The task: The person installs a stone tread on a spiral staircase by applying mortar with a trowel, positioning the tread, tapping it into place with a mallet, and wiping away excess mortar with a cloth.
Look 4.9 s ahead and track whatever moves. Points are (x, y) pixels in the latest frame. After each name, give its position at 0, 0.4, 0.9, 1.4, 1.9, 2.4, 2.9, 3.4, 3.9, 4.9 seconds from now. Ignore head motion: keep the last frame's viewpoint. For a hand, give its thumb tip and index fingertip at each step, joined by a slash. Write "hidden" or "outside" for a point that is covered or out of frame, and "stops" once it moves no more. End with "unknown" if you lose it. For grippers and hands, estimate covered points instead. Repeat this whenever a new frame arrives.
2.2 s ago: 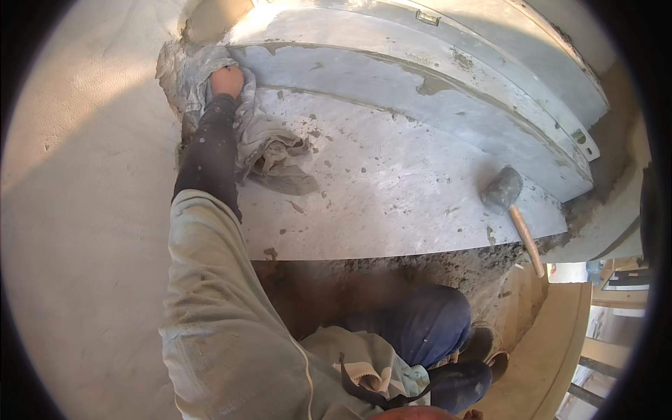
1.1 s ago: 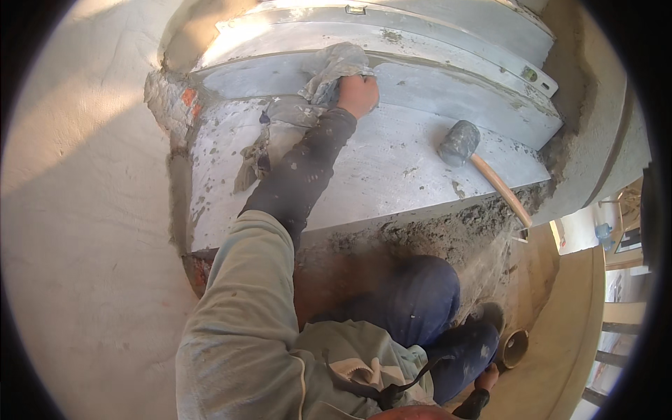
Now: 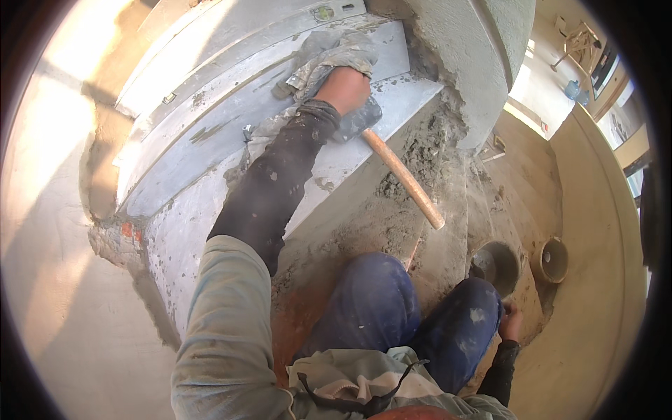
grey wiping cloth: (307, 79) (326, 66) (281, 98) (186, 203) (224, 170) (380, 109) (453, 221) (399, 241) (334, 241) (334, 241)
rubber mallet with wooden handle: (373, 139) (373, 139) (392, 136) (467, 142) (437, 202) (459, 210) (521, 220) (496, 257) (304, 273) (214, 229)
left hand: (363, 78)/(362, 73) (380, 74)/(379, 74) (290, 112)/(288, 106) (163, 222)/(163, 221) (199, 182)/(193, 188) (360, 112)/(342, 126) (429, 206)/(427, 206) (366, 246)/(361, 229) (206, 156)/(164, 181) (201, 151)/(160, 175)
right hand: (501, 310)/(503, 306) (463, 220)/(468, 208) (379, 193)/(381, 180) (434, 201)/(443, 197) (421, 260)/(430, 249) (445, 268)/(454, 257) (474, 267)/(484, 256) (458, 276)/(467, 264) (273, 268)/(284, 257) (199, 229)/(192, 223)

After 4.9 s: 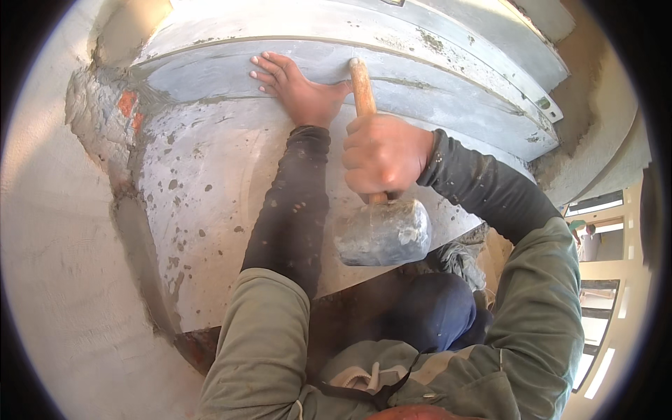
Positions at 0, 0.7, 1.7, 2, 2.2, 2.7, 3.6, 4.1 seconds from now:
rubber mallet with wooden handle: (378, 197) (388, 238) (364, 195) (355, 195) (360, 183) (351, 193) (325, 196) (339, 197)
left hand: (355, 75)/(264, 54) (328, 76)/(266, 49) (326, 73)/(270, 47) (324, 65)/(262, 49) (323, 59)/(246, 61) (326, 62)/(243, 69) (330, 64)/(237, 57) (329, 63)/(249, 49)
right hand: (370, 189)/(377, 178) (376, 213)/(380, 202) (354, 183)/(361, 173) (349, 188)/(351, 175) (350, 176)/(348, 162) (339, 188)/(340, 174) (320, 186)/(322, 171) (337, 185)/(337, 171)

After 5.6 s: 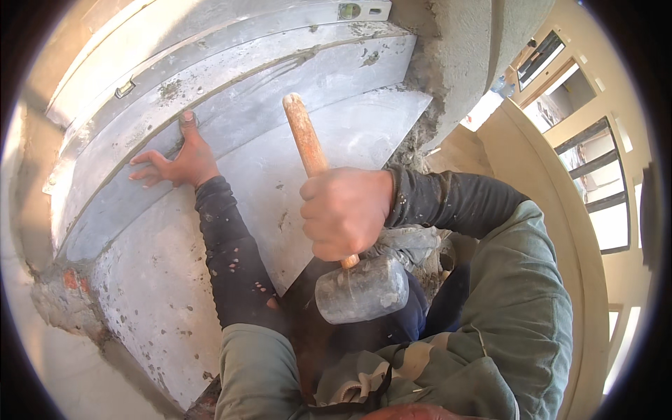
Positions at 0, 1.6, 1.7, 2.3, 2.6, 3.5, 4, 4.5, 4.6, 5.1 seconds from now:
rubber mallet with wooden handle: (349, 258) (344, 233) (348, 237) (337, 213) (335, 212) (307, 223) (304, 216) (182, 259) (159, 266) (172, 315)
left hand: (195, 109)/(133, 161) (218, 134)/(132, 162) (217, 134)/(131, 163) (217, 136)/(131, 162) (219, 134)/(131, 160) (223, 130)/(138, 157) (226, 127)/(142, 150) (177, 141)/(153, 172) (164, 164)/(153, 172) (197, 124)/(171, 138)
right hand: (337, 240)/(340, 233) (334, 221)/(336, 210) (334, 217)/(336, 206) (332, 208)/(333, 199) (327, 214)/(327, 205) (301, 221)/(298, 210) (298, 212)/(285, 201) (181, 248)/(161, 204) (171, 253)/(154, 211) (159, 276)/(151, 229)

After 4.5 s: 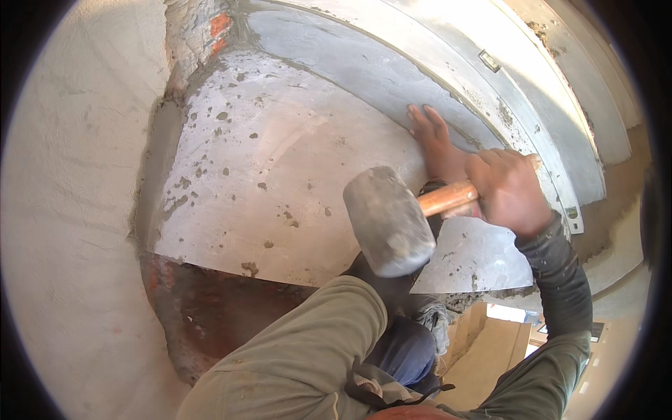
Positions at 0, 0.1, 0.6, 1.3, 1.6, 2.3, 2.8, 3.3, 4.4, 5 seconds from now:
rubber mallet with wooden handle: (425, 205) (389, 172) (320, 199) (349, 168) (353, 164) (350, 115) (373, 112) (504, 256) (460, 234) (442, 259)
left hand: (469, 134)/(419, 106) (454, 131)/(421, 108) (476, 140)/(450, 114) (479, 144)/(459, 121) (478, 144)/(461, 122) (488, 145)/(471, 123) (478, 134)/(447, 112) (436, 107)/(398, 68) (433, 106)/(395, 52) (431, 106)/(397, 53)
right hand: (448, 207)/(474, 173) (429, 192)/(456, 160) (383, 176)/(415, 146) (402, 150)/(435, 128) (405, 145)/(434, 126) (392, 134)/(428, 120) (419, 133)/(449, 126) (513, 280)/(540, 282) (482, 228)/(507, 221) (469, 244)/(496, 227)

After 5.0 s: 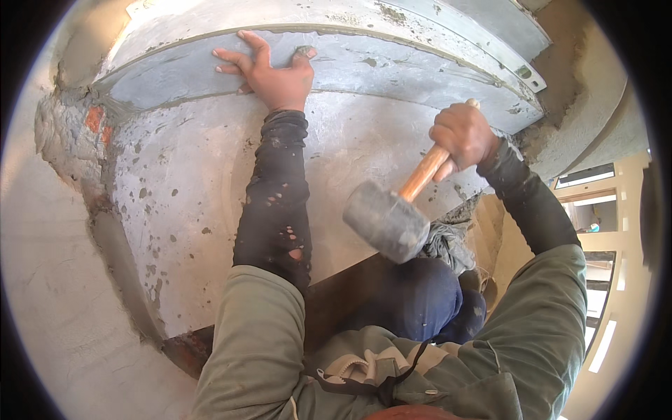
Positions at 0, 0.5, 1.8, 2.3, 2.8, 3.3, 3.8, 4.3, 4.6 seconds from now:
rubber mallet with wooden handle: (410, 191) (377, 131) (417, 130) (477, 195) (464, 122) (456, 235) (455, 131) (446, 169) (456, 170)
left hand: (311, 54)/(245, 31) (310, 54)/(252, 29) (305, 50)/(241, 26) (365, 74)/(281, 46) (353, 72)/(269, 50) (315, 70)/(237, 54) (314, 66)/(244, 50) (307, 65)/(235, 50) (311, 66)/(241, 47)
right hand: (428, 162)/(448, 129) (411, 136)/(441, 116) (449, 142)/(477, 134) (497, 194)/(516, 177) (476, 151)/(492, 145) (479, 216)/(505, 184) (471, 157)/(491, 139) (471, 162)/(489, 142) (477, 158)/(492, 133)

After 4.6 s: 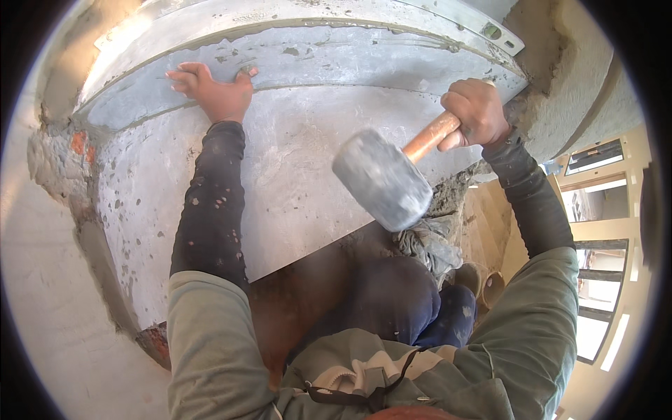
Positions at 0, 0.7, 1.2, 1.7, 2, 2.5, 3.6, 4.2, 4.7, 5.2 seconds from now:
rubber mallet with wooden handle: (412, 153) (379, 138) (310, 69) outside (143, 4) (128, 20) (113, 131) (287, 139) (299, 112) (458, 184)
left hand: (252, 66)/(183, 63) (221, 70)/(153, 80) (187, 76)/(129, 84) (183, 77)/(126, 83) (183, 77)/(128, 72) (181, 75)/(121, 87) (187, 69)/(163, 81) (178, 75)/(139, 100) (177, 80)/(137, 102) (191, 70)/(154, 92)
right hand: (433, 136)/(455, 105) (403, 132)/(441, 85) (345, 92)/(387, 60) (210, 15)/(256, 31) (166, 14)/(203, 14) (131, 34)/(164, 24) (136, 110)/(137, 92) (313, 119)/(327, 91) (356, 123)/(382, 103) (490, 208)/(506, 195)

